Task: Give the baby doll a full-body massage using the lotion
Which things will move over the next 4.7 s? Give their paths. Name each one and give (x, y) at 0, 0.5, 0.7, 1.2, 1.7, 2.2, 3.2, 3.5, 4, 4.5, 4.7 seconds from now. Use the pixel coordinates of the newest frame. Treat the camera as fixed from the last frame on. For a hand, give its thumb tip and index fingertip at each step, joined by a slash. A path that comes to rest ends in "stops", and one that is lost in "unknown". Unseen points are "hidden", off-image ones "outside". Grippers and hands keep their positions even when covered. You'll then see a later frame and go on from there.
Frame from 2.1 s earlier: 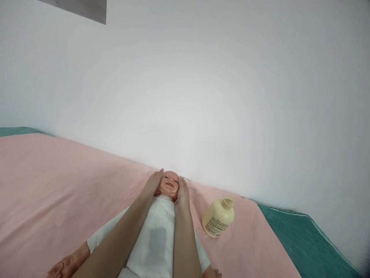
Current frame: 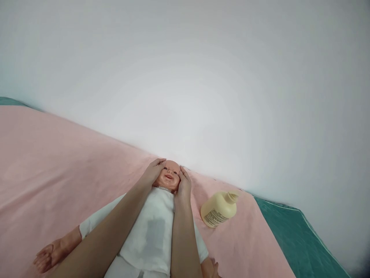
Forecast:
left hand: (166, 162)/(167, 160) (172, 162)/(167, 161) (172, 166)/(166, 161) (167, 161)/(167, 160) (171, 161)/(167, 161) (170, 165)/(167, 161) (171, 160)/(167, 161) (171, 166)/(166, 161) (168, 161)/(168, 160) (173, 164)/(167, 160) (173, 166)/(167, 161)

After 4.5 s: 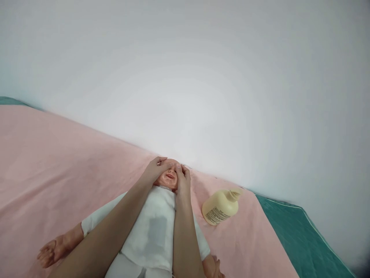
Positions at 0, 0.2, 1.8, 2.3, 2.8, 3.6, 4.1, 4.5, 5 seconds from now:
left hand: (174, 162)/(168, 158) (174, 164)/(168, 159) (169, 161)/(168, 159) (163, 161)/(168, 158) (165, 170)/(164, 164) (164, 176)/(161, 162) (166, 174)/(162, 161) (168, 178)/(162, 161) (163, 172)/(160, 161)

